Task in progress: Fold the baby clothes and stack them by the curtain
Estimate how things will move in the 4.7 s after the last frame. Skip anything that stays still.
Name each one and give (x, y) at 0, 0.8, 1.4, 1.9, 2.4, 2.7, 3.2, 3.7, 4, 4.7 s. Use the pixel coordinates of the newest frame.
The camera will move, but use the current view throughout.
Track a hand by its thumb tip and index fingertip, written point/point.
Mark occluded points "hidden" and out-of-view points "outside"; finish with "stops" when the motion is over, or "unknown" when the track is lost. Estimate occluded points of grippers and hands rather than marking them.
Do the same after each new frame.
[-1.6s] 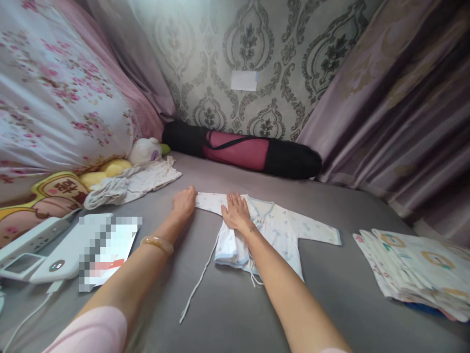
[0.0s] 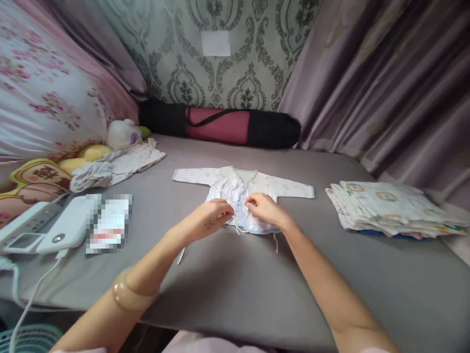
left hand: (228, 215)/(230, 218) (229, 216)/(228, 219) (242, 214)/(244, 221) (214, 206)/(216, 202) (213, 210)/(206, 209) (210, 211)/(203, 208) (211, 202)/(206, 201) (246, 186)/(246, 188) (247, 186)/(246, 185) (246, 184)/(246, 181)
right hand: (248, 205)/(245, 208) (250, 218)/(246, 218) (248, 203)/(239, 198) (238, 215)/(227, 211) (267, 221)/(278, 233) (272, 229)/(279, 235) (271, 218)/(279, 226) (236, 215)/(239, 214) (241, 218)/(239, 214) (238, 225)/(238, 229)

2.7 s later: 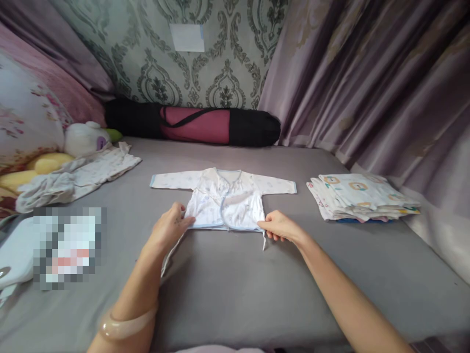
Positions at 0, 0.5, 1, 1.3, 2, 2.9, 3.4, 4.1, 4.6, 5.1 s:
left hand: (193, 217)/(186, 213) (193, 208)/(188, 207) (230, 186)/(230, 188) (231, 186)/(231, 185) (230, 184)/(230, 181) (244, 183)/(249, 180) (239, 184)/(249, 180) (254, 177)/(251, 181) (254, 177)/(250, 181) (240, 174)/(243, 176)
right hand: (258, 227)/(265, 232) (257, 217)/(265, 224) (221, 218)/(224, 216) (226, 220)/(224, 216) (223, 228)/(223, 232) (236, 195)/(241, 181) (226, 223)/(227, 204) (240, 195)/(239, 184) (224, 225)/(222, 205) (218, 222)/(207, 211)

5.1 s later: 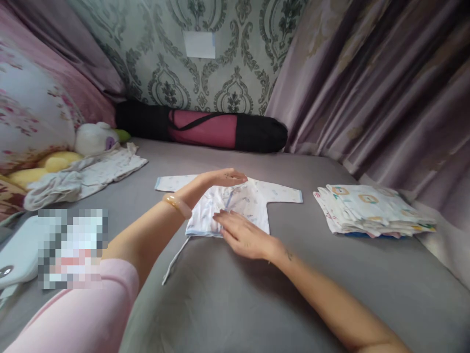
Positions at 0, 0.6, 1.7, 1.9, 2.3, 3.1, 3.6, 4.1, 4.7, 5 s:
left hand: (246, 181)/(248, 182) (195, 210)/(188, 216) (150, 207)/(150, 208) (170, 184)/(178, 179) (224, 184)/(231, 183) (225, 189)/(228, 188) (228, 194)/(233, 187) (213, 196)/(217, 200) (224, 226)/(228, 226) (234, 227)/(228, 209)
right hand: (222, 231)/(211, 218) (201, 219)/(196, 208) (201, 216)/(206, 200) (201, 217)/(205, 200) (197, 219)/(201, 201) (195, 216)/(201, 198) (184, 235)/(194, 213) (225, 206)/(219, 211) (235, 189)/(229, 190) (225, 191)/(221, 184)

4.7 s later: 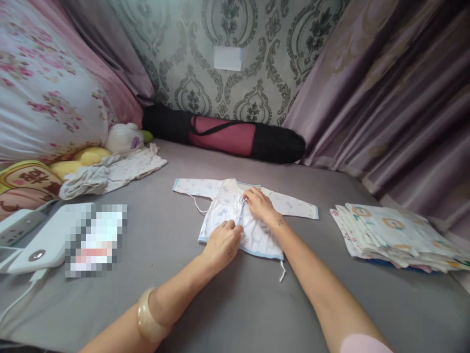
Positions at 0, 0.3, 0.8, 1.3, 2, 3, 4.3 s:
left hand: (238, 235)/(241, 235) (247, 238)/(242, 218) (246, 241)/(237, 218) (244, 237)/(244, 219) (242, 237)/(242, 221) (264, 215)/(264, 214) (275, 209)/(279, 198)
right hand: (250, 198)/(243, 198) (240, 199)/(236, 191) (231, 199)/(231, 187) (248, 215)/(248, 201) (253, 302)/(244, 263) (310, 208)/(309, 207) (281, 184)/(280, 184)

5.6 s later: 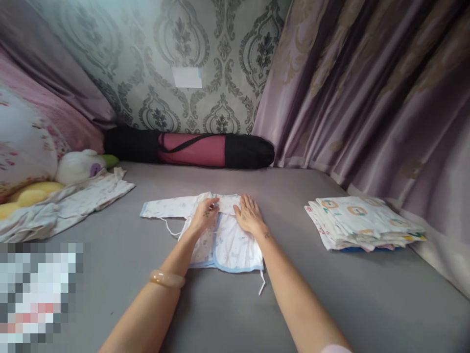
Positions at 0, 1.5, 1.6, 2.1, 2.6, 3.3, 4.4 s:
left hand: (218, 208)/(220, 201) (150, 206)/(141, 206) (149, 206)/(140, 207) (152, 208)/(149, 208) (147, 195)/(145, 195) (198, 184)/(201, 186) (191, 207)/(197, 195)
right hand: (235, 206)/(241, 197) (213, 211)/(217, 199) (213, 212)/(217, 201) (195, 205)/(196, 198) (189, 209)/(195, 197) (237, 201)/(232, 203) (226, 207)/(227, 198)

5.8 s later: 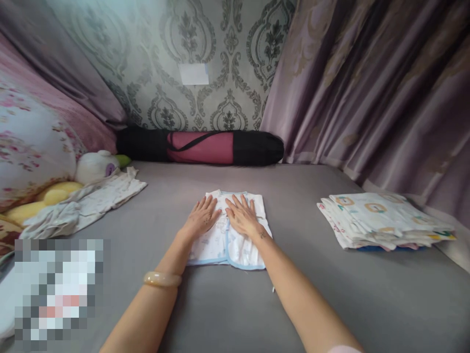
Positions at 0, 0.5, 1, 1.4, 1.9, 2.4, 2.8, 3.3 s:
white baby shirt with blue trim: (228, 230) (228, 230) (228, 230) (231, 233) (231, 232) (232, 232) (233, 241) (236, 242)
left hand: (220, 211)/(216, 200) (226, 211)/(228, 200) (221, 229)/(224, 216) (196, 270)/(204, 264) (197, 267)/(201, 269) (192, 263)/(204, 257) (189, 273)/(202, 272) (198, 247)/(199, 245)
right hand: (227, 210)/(226, 201) (238, 210)/(236, 200) (250, 226)/(247, 212) (281, 281)/(268, 275) (281, 264)/(265, 262) (274, 257)/(258, 251) (285, 273)/(266, 271) (282, 252)/(269, 247)

